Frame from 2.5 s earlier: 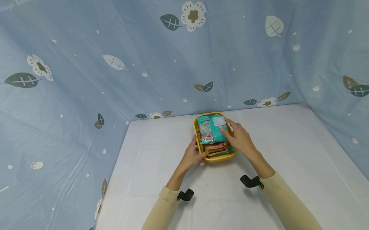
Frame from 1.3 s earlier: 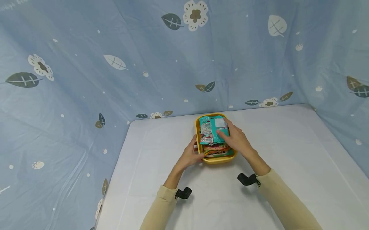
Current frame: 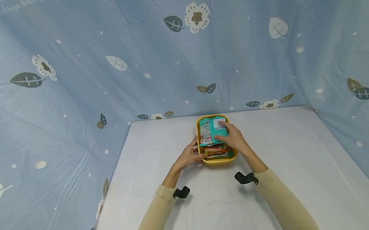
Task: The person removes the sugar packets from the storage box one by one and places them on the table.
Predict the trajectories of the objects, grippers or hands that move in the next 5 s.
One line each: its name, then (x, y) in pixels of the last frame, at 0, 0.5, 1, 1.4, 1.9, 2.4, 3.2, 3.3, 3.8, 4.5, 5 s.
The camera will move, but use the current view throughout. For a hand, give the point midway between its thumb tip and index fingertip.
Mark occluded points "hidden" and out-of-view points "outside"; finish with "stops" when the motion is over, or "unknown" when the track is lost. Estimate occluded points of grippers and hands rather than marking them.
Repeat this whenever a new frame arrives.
teal candy packet: (213, 131) (212, 131) (212, 132) (213, 131) (213, 131) (213, 131) (215, 130) (215, 130) (216, 129) (218, 128) (220, 127)

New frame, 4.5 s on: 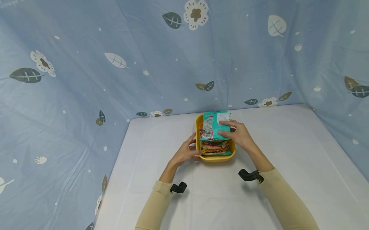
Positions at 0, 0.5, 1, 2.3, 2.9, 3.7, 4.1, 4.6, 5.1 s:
teal candy packet: (216, 125) (218, 125) (220, 124) (225, 123) (229, 123) (235, 124) (239, 123) (242, 124) (245, 124)
right hand: (219, 127) (220, 126) (223, 126) (229, 125) (233, 124) (240, 125) (244, 125) (246, 125) (250, 126)

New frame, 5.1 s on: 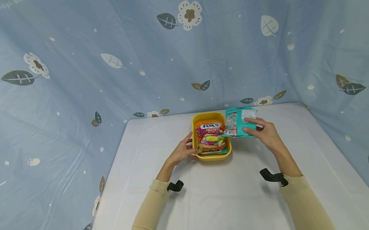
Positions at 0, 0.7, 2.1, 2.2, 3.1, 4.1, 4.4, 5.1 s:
teal candy packet: (240, 123) (245, 123) (248, 126) (248, 127) (245, 130) (243, 131) stops
right hand: (245, 124) (249, 125) (253, 128) (253, 129) (250, 131) (247, 133) stops

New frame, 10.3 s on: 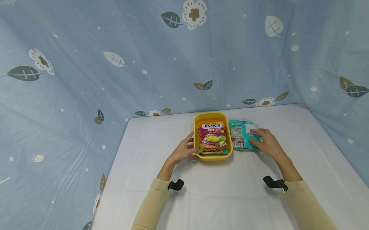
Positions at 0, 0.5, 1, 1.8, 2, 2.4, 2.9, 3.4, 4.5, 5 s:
right hand: (251, 136) (250, 134) (247, 133) (241, 131) (239, 131) (236, 131) (233, 131) (230, 130) (222, 130) (220, 131)

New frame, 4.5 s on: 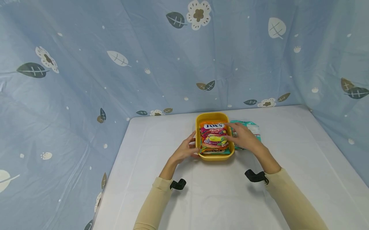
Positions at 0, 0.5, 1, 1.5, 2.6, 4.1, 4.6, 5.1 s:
right hand: (224, 131) (222, 131) (220, 132) (218, 132) (217, 133) (213, 137) stops

